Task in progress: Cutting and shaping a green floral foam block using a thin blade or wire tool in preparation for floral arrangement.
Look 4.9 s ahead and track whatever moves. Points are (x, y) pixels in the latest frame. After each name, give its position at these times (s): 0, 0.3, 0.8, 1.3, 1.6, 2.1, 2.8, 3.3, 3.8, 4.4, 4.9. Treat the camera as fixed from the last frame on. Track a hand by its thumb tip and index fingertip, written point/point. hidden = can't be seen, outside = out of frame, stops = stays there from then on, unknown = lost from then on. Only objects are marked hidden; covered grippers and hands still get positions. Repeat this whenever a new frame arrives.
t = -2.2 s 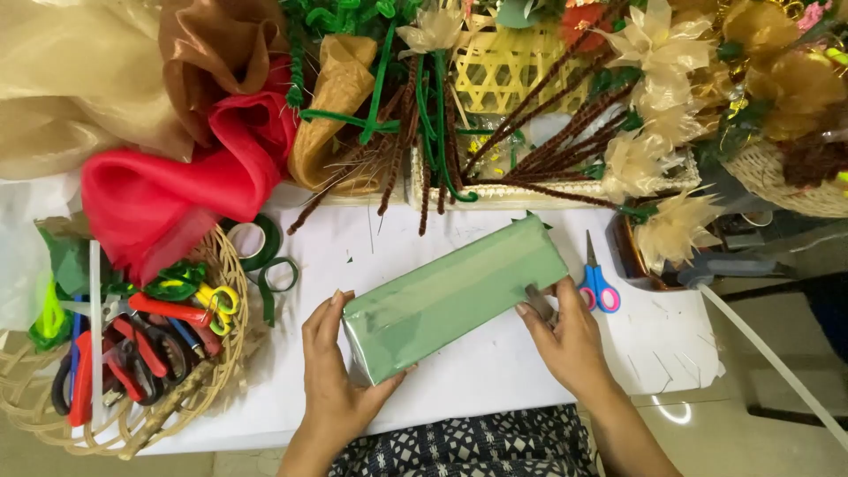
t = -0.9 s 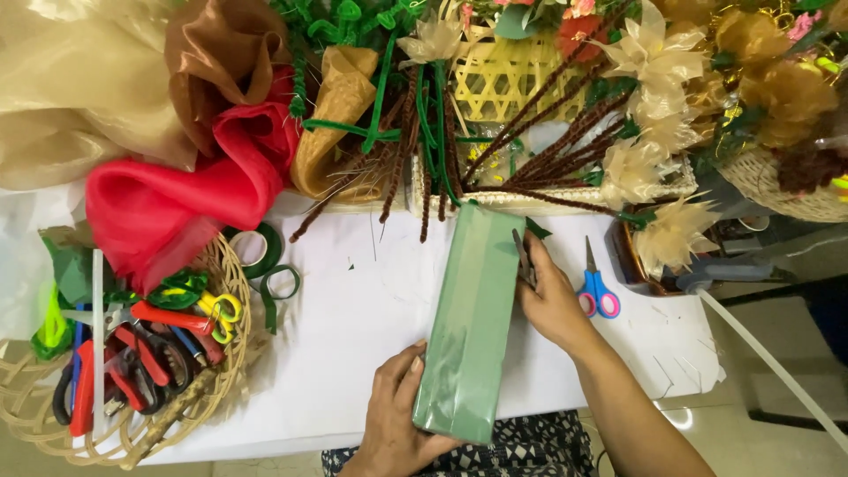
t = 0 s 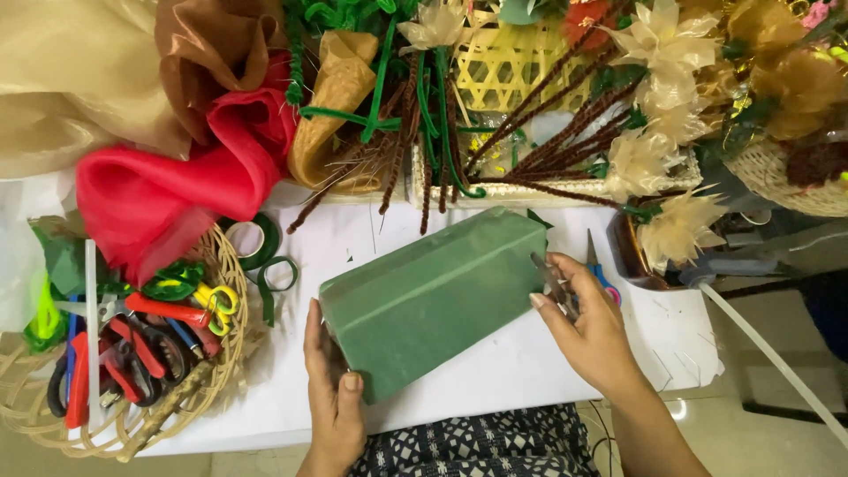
green floral foam block: (435, 302) (430, 306) (430, 297) (447, 259) (463, 254) (465, 246) (457, 241) (455, 239) (441, 229) (430, 254) (442, 320)
small knife with dark handle: (555, 285) (556, 290) (577, 305) (541, 294) (522, 286) (520, 277) (502, 263) (494, 262) (474, 254) (478, 266) (529, 347)
left hand: (349, 372)/(313, 304) (391, 373)/(300, 288) (450, 360)/(366, 249) (486, 314)/(395, 234) (496, 309)/(407, 229) (503, 294)/(421, 229) (496, 289)/(416, 227) (496, 289)/(413, 225) (478, 286)/(388, 206) (391, 286)/(335, 218) (394, 379)/(340, 278)
right hand: (537, 298)/(549, 257) (536, 306)/(548, 268) (573, 321)/(550, 305) (548, 323)/(532, 306) (534, 317)/(527, 291) (531, 304)/(528, 290) (518, 293)/(515, 284) (513, 293)/(509, 282) (495, 297)/(495, 277) (495, 300)/(489, 274) (547, 375)/(534, 340)

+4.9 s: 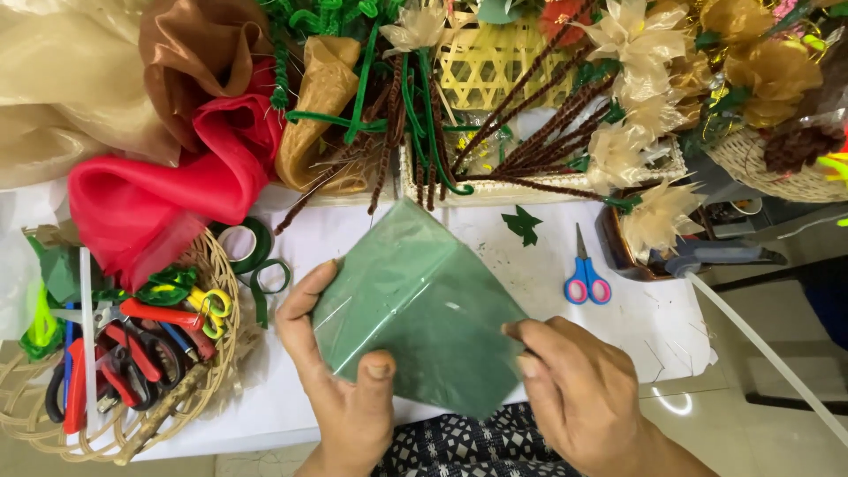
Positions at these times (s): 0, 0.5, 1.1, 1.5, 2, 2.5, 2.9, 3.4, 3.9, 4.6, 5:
green floral foam block: (421, 307) (436, 329) (458, 356) (430, 321) (429, 298) (445, 326) (509, 331) (500, 312) (479, 291) (476, 290) (471, 290)
small knife with dark handle: (510, 334) (475, 314) (538, 292) (462, 308) (424, 285) (524, 336) (613, 309) (606, 303) (560, 321) (541, 319) (520, 305)
left hand: (371, 363)/(323, 272) (367, 318)/(355, 279) (375, 338)/(373, 300) (345, 311)/(346, 286) (353, 295)/(340, 275) (424, 346)/(374, 284) (507, 395)/(449, 294) (517, 414)/(506, 342) (529, 384)/(490, 317) (521, 360)/(484, 314) (512, 361)/(481, 316)
right hand: (528, 360)/(515, 327) (514, 348)/(486, 314) (536, 328)/(549, 294) (486, 335)/(478, 309) (443, 305)/(437, 285) (546, 361)/(537, 337) (616, 339)/(606, 319) (619, 337)/(618, 312) (581, 352)/(580, 333) (566, 352)/(578, 360) (546, 340)/(557, 350)

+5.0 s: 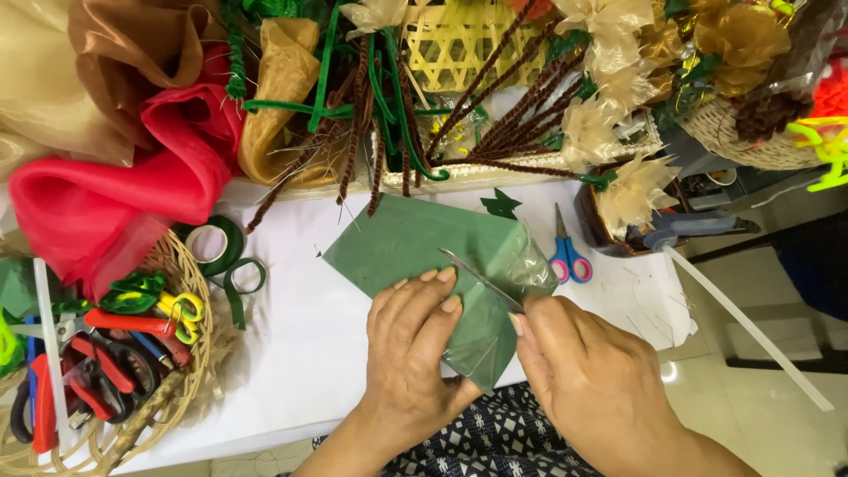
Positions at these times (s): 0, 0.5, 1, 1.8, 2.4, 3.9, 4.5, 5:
green floral foam block: (444, 278) (441, 276) (439, 271) (438, 268) (436, 265) (444, 233) (431, 221) (443, 226)
small knife with dark handle: (496, 290) (503, 297) (500, 299) (508, 306) (506, 310) (487, 252) (487, 253) (515, 268)
left hand: (489, 347)/(453, 305) (483, 341)/(441, 296) (477, 339)/(418, 285) (481, 337)/(416, 282) (475, 327)/(410, 276) (472, 289)/(369, 209) (463, 275)/(356, 205) (473, 282)/(366, 208)
right hand: (523, 324)/(535, 333) (528, 326)/(543, 340) (530, 331)/(545, 340) (538, 339)/(558, 353) (535, 338)/(551, 357) (508, 284)/(532, 309) (515, 288)/(530, 308) (556, 303)/(573, 293)

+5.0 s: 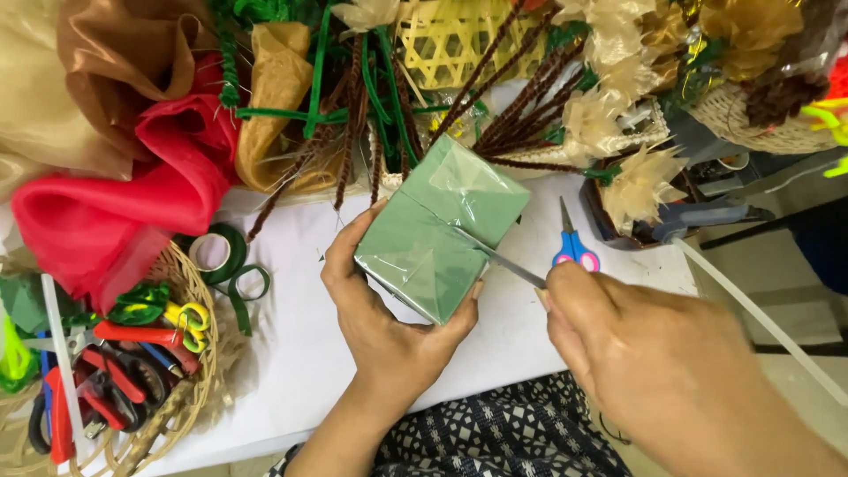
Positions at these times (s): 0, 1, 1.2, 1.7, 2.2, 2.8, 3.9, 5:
green floral foam block: (441, 231) (426, 223) (425, 213) (407, 194) (392, 192) (376, 192) (387, 254) (417, 284)
small knife with dark handle: (517, 269) (492, 265) (488, 251) (458, 215) (444, 207) (434, 215) (462, 246) (502, 199)
left hand: (474, 285)/(361, 215) (460, 278)/(346, 212) (465, 276)/(346, 193) (428, 241)/(322, 157) (413, 232)/(304, 153) (389, 223)/(284, 149) (378, 274)/(296, 218) (360, 322)/(320, 295)
right hand: (561, 304)/(577, 293) (517, 293)/(536, 302) (516, 283)/(527, 283) (492, 239)/(509, 260) (463, 236)/(483, 248) (459, 249)/(480, 255) (489, 277)/(494, 278) (516, 224)/(515, 226)

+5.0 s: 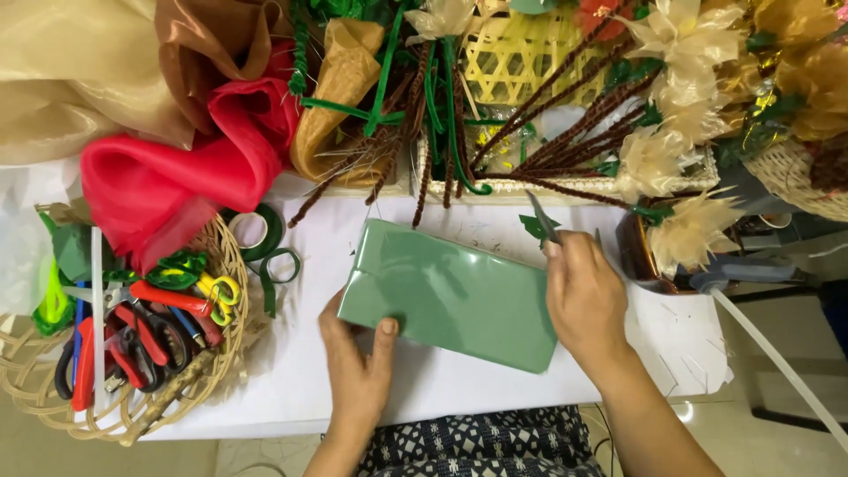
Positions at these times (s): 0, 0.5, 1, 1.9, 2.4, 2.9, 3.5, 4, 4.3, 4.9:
green floral foam block: (448, 295) (433, 282) (434, 280) (437, 280) stops
small knife with dark handle: (546, 224) (459, 252) (386, 268) (394, 271) (414, 273) (437, 277) (466, 281) (491, 287) (512, 289) (546, 298)
left hand: (388, 325)/(349, 290) (376, 307)/(324, 275) (380, 305)/(333, 270) stops
right hand: (557, 251)/(554, 252) (480, 273)/(483, 261) (420, 283)/(426, 278) (456, 286)/(438, 280) (474, 289)/(457, 283) (502, 292)/(481, 290) (516, 293)/(511, 292) (554, 298)/(539, 300) (550, 298)/(557, 304) (589, 309)/(595, 317)

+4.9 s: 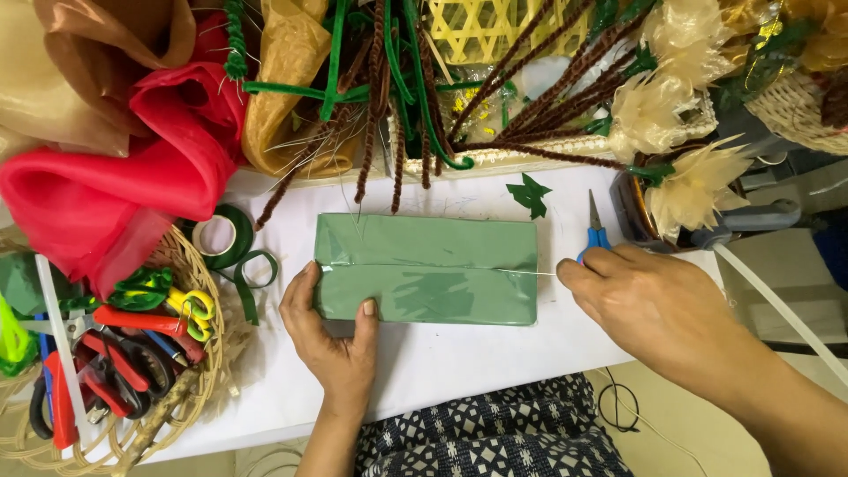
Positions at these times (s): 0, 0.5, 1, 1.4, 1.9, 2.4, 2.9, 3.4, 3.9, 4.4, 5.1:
small knife with dark handle: (538, 273) (565, 276) (591, 282) (467, 267) (348, 257) (345, 258) (343, 259) (343, 260) (323, 256) (329, 255) (331, 257)
right hand: (585, 281)/(592, 289) (611, 285)/(610, 280) (650, 304)/(640, 304) (495, 277)/(493, 272) (407, 272)/(395, 261) (409, 271)/(395, 266) (415, 269)/(391, 262) (417, 267)/(384, 257) (365, 267)/(364, 269) (386, 266)/(362, 256) (387, 280)/(378, 285)

